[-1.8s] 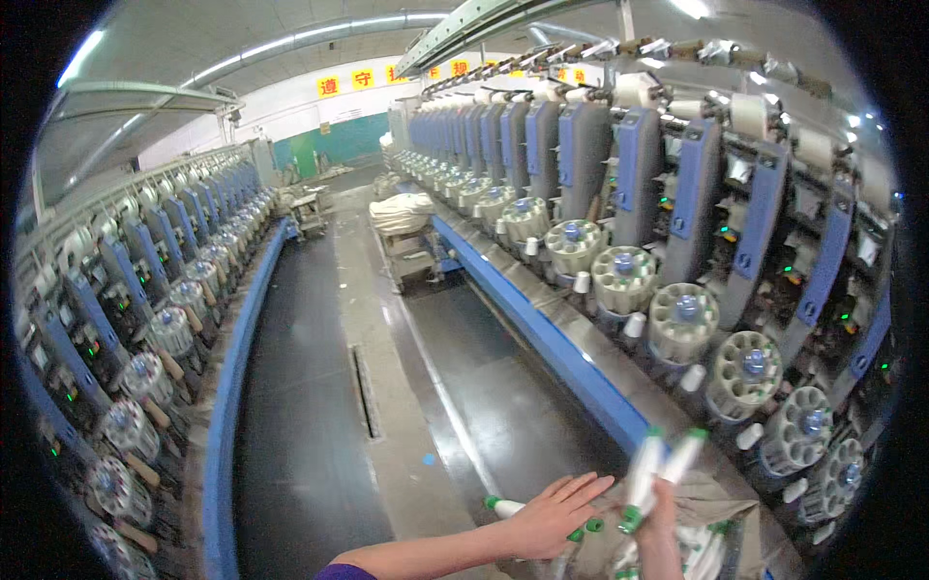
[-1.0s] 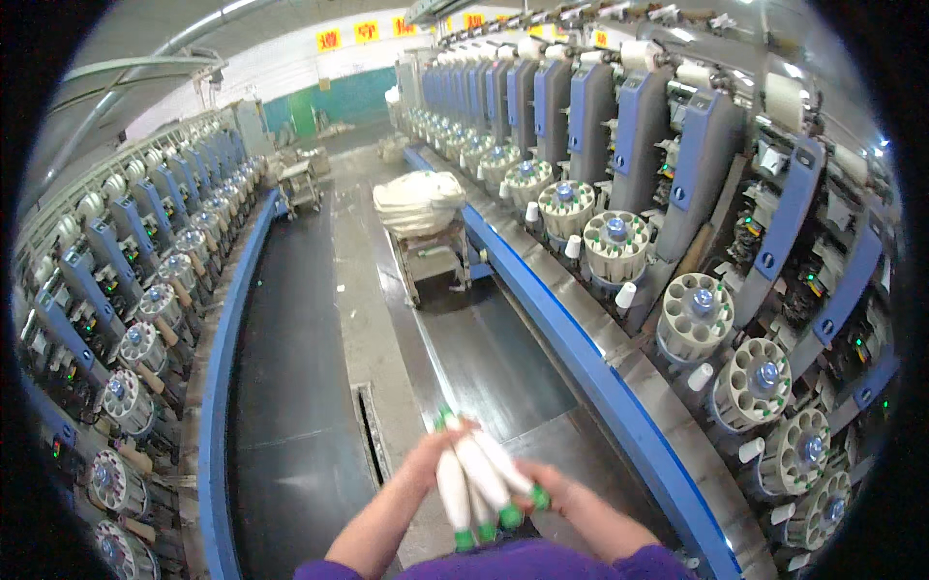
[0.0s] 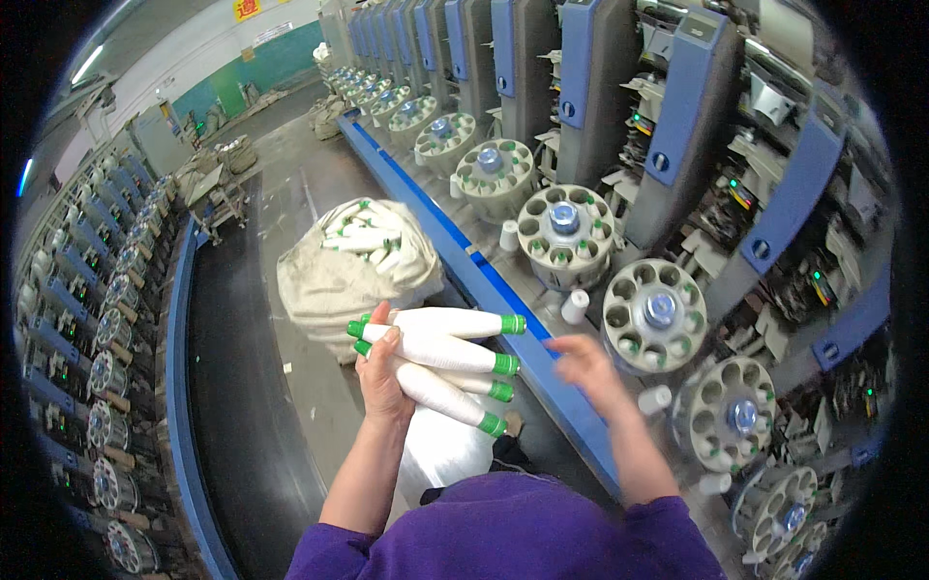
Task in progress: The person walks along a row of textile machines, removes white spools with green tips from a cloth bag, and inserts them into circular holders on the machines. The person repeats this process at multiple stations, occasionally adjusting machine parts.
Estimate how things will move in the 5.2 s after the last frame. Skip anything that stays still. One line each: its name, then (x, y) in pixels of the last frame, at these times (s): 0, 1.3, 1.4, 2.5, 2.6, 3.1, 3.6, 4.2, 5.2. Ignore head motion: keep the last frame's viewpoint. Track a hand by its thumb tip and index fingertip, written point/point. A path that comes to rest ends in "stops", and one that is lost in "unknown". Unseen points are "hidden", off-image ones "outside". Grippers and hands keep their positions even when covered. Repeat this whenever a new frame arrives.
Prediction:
bunch of white spools with green tips: (440, 362) (366, 123) (366, 122) (429, 125) (431, 124) (431, 124) (431, 124) hidden hidden
left hand: (392, 335)/(388, 308) (347, 111)/(349, 112) (348, 111)/(350, 112) (431, 123)/(428, 119) (433, 127)/(432, 121) (423, 81)/(419, 91) (409, 94)/(416, 91) (415, 96)/(416, 97) (444, 132)/(457, 130)
right hand: (559, 369)/(557, 346) (424, 159)/(421, 160) (449, 156)/(445, 157) (458, 95)/(458, 104) (443, 92)/(442, 97) (439, 93)/(437, 95) (443, 122)/(451, 125) (442, 96)/(451, 90) (426, 72)/(435, 60)

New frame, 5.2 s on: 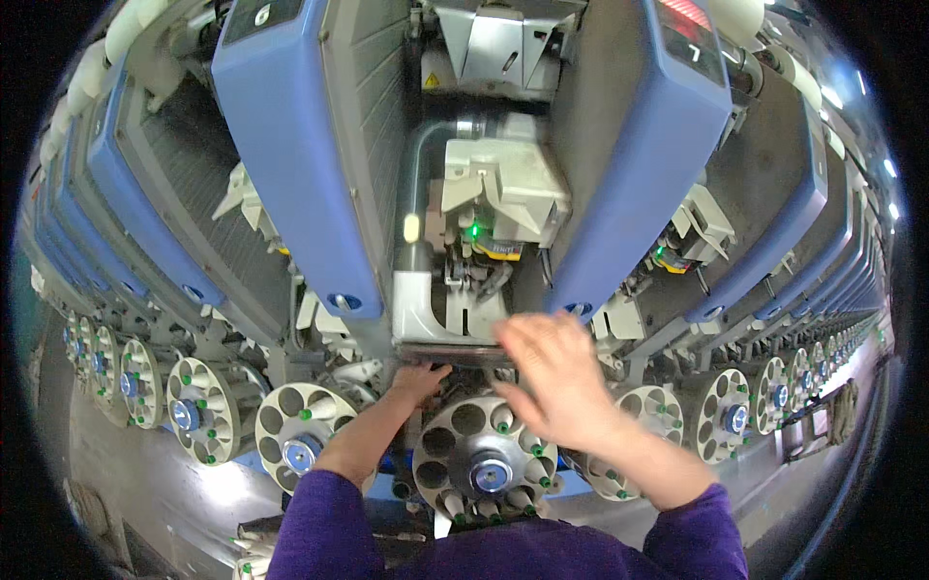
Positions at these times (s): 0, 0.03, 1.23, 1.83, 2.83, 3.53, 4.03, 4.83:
beige cloth bag of spools: (258, 554) (258, 554) (258, 554) (258, 554) (258, 554) outside outside outside
left hand: (426, 385)/(443, 364) (426, 386)/(444, 369) (392, 414)/(394, 402) (430, 476)/(430, 464) (585, 562)/(584, 552) outside outside outside
right hand: (503, 384)/(501, 322) (514, 381)/(512, 315) (564, 306)/(558, 333) (618, 429)/(623, 438) (687, 459)/(696, 448) outside outside outside

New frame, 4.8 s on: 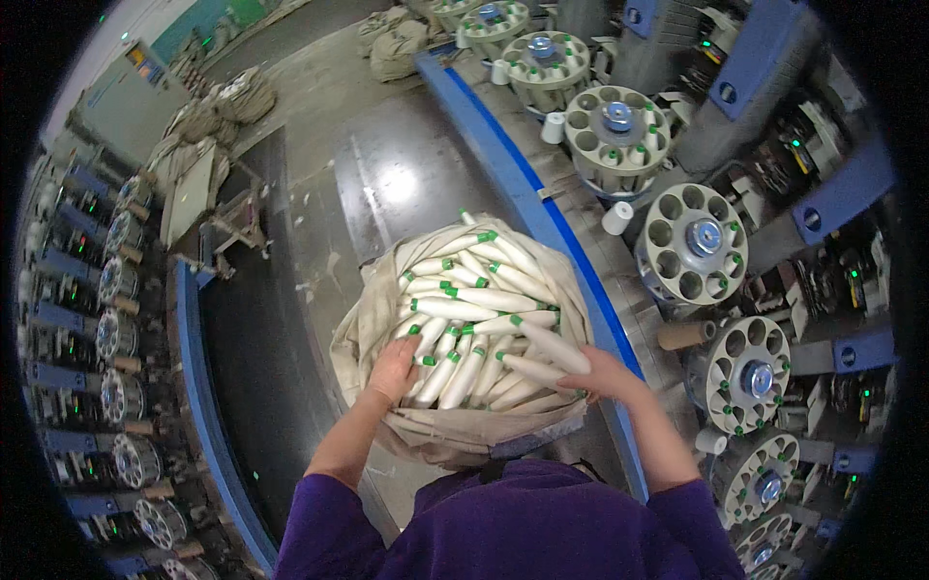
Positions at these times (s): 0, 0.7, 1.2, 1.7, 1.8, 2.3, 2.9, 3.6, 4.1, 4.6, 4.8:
bunch of white spools with green tips: (421, 339) (522, 377) (644, 387) (557, 397) (545, 399) (685, 364) (703, 371) (707, 364) (697, 379) (645, 419) (645, 417)
white spool with green tip: (553, 345) (651, 362) (823, 485) (768, 337) (762, 329) hidden hidden hidden hidden hidden hidden
left hand: (416, 368)/(418, 338) (537, 316)/(543, 318) (654, 301)/(662, 328) (549, 316)/(563, 336) (534, 317)/(546, 338) (715, 306)/(710, 307) (720, 300)/(718, 306) (714, 295)/(714, 303) (716, 350)/(724, 333) (656, 388)/(664, 369) (654, 388)/(662, 369)
right hand: (561, 386)/(570, 357) (628, 416)/(631, 384) (811, 497)/(822, 465) (758, 327)/(765, 326) (759, 322)/(764, 322) (696, 409)/(688, 391) (740, 417)/(737, 398) (784, 421)/(777, 423) (767, 446)/(761, 448) (795, 335)/(813, 320) (780, 321)/(804, 313)

